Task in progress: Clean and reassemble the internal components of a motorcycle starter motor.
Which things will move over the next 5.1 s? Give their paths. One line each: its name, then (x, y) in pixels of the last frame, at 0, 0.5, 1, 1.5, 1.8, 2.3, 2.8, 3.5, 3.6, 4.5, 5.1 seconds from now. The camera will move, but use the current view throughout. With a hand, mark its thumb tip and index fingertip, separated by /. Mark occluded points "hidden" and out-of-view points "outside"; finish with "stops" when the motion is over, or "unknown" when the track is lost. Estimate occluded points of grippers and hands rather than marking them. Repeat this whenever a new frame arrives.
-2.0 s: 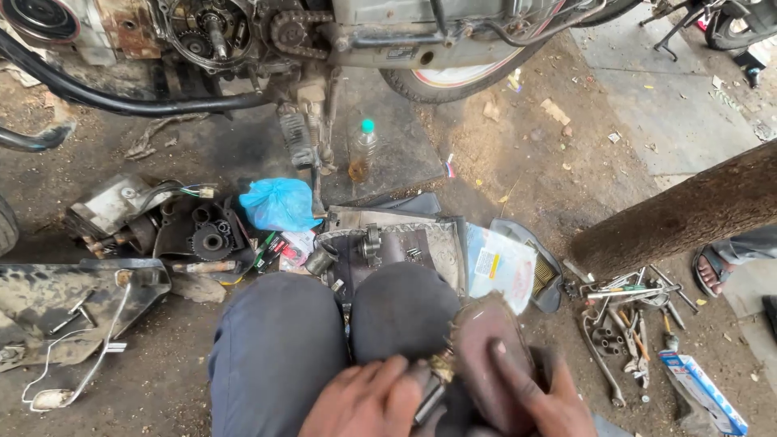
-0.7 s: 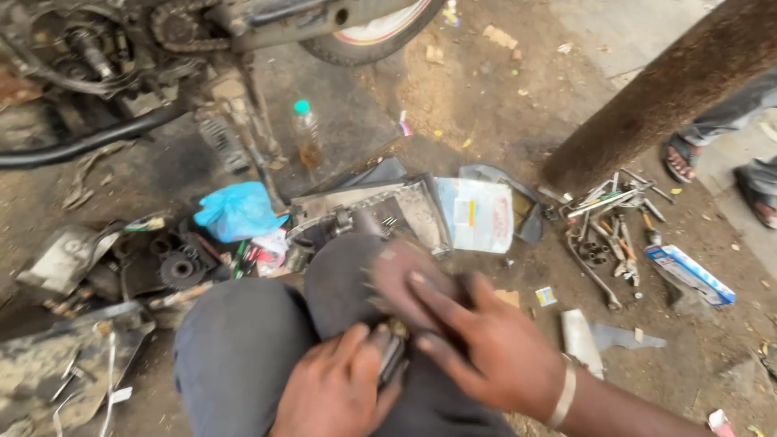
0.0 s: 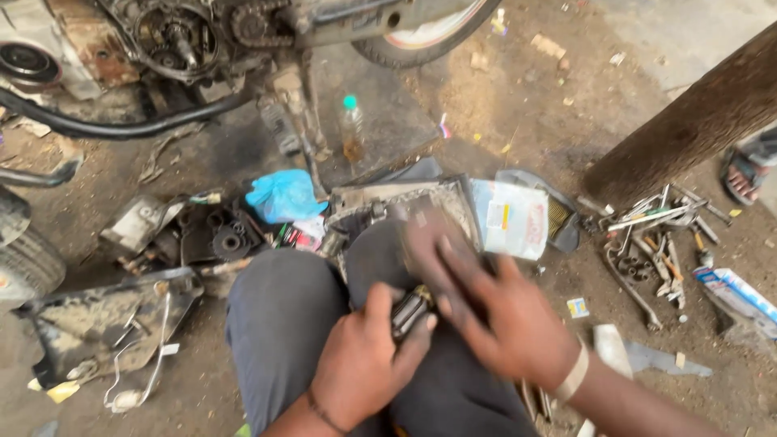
reddish-brown wooden wire brush: (439, 252) (426, 235) (403, 229) (532, 344) (511, 352) (464, 335) (418, 321) (467, 324) (451, 301) (469, 349) (449, 311)
starter motor armature with copper tip: (409, 313) (394, 296) (376, 301) (400, 327) (410, 346) hidden hidden (417, 365) (411, 363) (395, 346) (396, 345)
left hand: (430, 323)/(399, 301) (410, 293)/(388, 298) (371, 274)/(372, 294) (416, 339)/(397, 317) (419, 376)/(398, 318) (415, 372)/(413, 328) (417, 384)/(408, 332) (420, 371)/(419, 358) (418, 374)/(413, 353) (409, 348)/(385, 326) (399, 331)/(385, 331)
right hand: (448, 313)/(442, 240) (432, 287)/(431, 215) (400, 280)/(407, 213) (542, 383)/(537, 314) (558, 411)/(522, 318) (470, 389)/(469, 311) (434, 382)/(444, 300) (454, 389)/(459, 327) (438, 362)/(439, 297) (461, 400)/(466, 346) (444, 367)/(455, 301)

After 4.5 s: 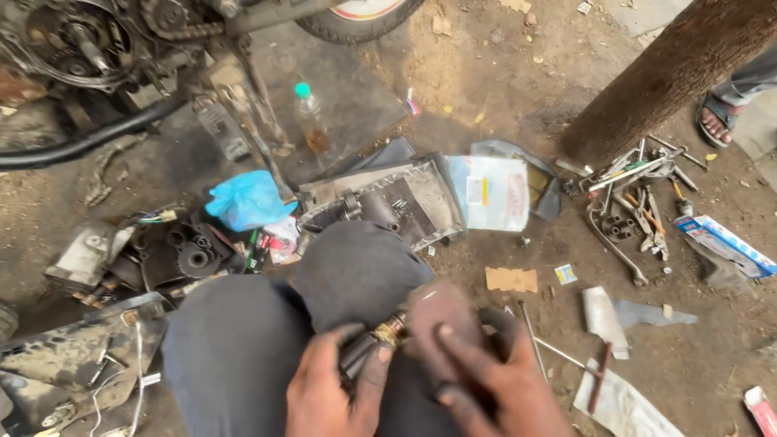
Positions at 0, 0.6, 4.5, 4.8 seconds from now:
reddish-brown wooden wire brush: (449, 337) (421, 314) hidden (274, 317)
metal starter motor housing with mounting lugs: (367, 208) (367, 208) (437, 193) (437, 285)
left hand: (381, 349)/(354, 328) (367, 333)/(354, 333) unknown
right hand: (445, 392)/(446, 335) (419, 366)/(423, 294) (426, 207)/(448, 162) (473, 309)/(474, 286)

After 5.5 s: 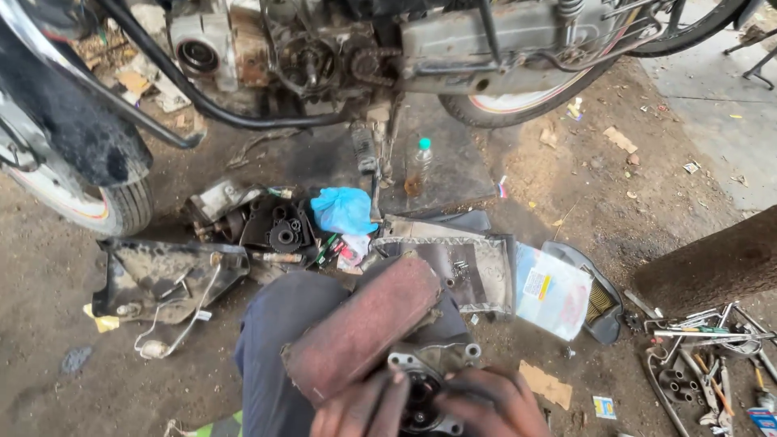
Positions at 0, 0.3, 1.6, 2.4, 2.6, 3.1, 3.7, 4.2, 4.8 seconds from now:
metal starter motor housing with mounting lugs: (427, 386) (442, 372) (489, 343) (479, 360) (483, 351) (457, 362) (474, 362) stops
left hand: (395, 397)/(394, 369) (422, 408)/(421, 386) (499, 425)/(494, 347) (499, 413)/(494, 364) (498, 402)/(490, 352) (471, 407)/(427, 306) (474, 404)/(443, 333) (451, 400)/(453, 369) (461, 401)/(456, 383)
right hand: (441, 414)/(444, 395) (444, 392)/(457, 382) unknown

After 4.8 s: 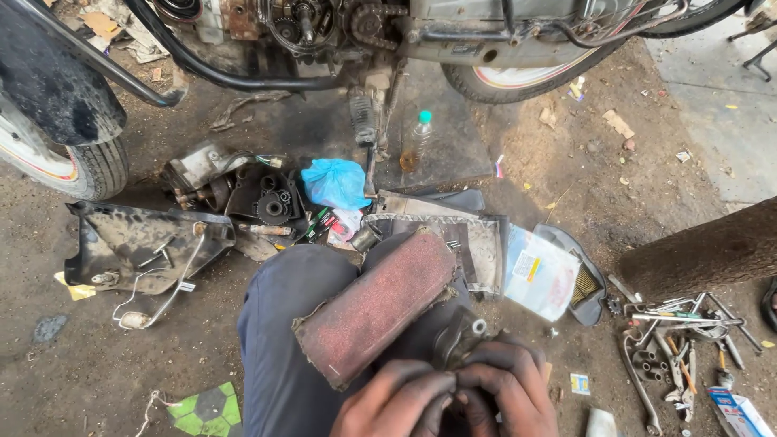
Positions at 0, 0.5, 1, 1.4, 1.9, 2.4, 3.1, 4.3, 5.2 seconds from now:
reddish-brown wooden wire brush: (376, 308) (413, 302) (422, 306) (400, 326) (387, 325) (373, 337) (369, 331) (373, 332) (397, 340)
metal starter motor housing with mounting lugs: (461, 354) (461, 356) (463, 344) (459, 338) (441, 336) (430, 334) (435, 344) (429, 336) (432, 334)
left hand: (448, 395)/(444, 377) (405, 370)/(375, 311) (398, 372)/(361, 310) (391, 377)/(367, 317) (385, 396)/(358, 319) (373, 406)/(354, 331) (375, 389)/(350, 320) (388, 401)/(356, 328) (404, 422)/(367, 363)
right hand: (449, 390)/(464, 373) (449, 384)/(459, 369) (455, 360)/(466, 348) (441, 370)/(453, 358) (425, 379)/(424, 360) (418, 366)/(416, 353) (414, 393)/(412, 383) (413, 385)/(412, 369) (419, 381)/(421, 364)

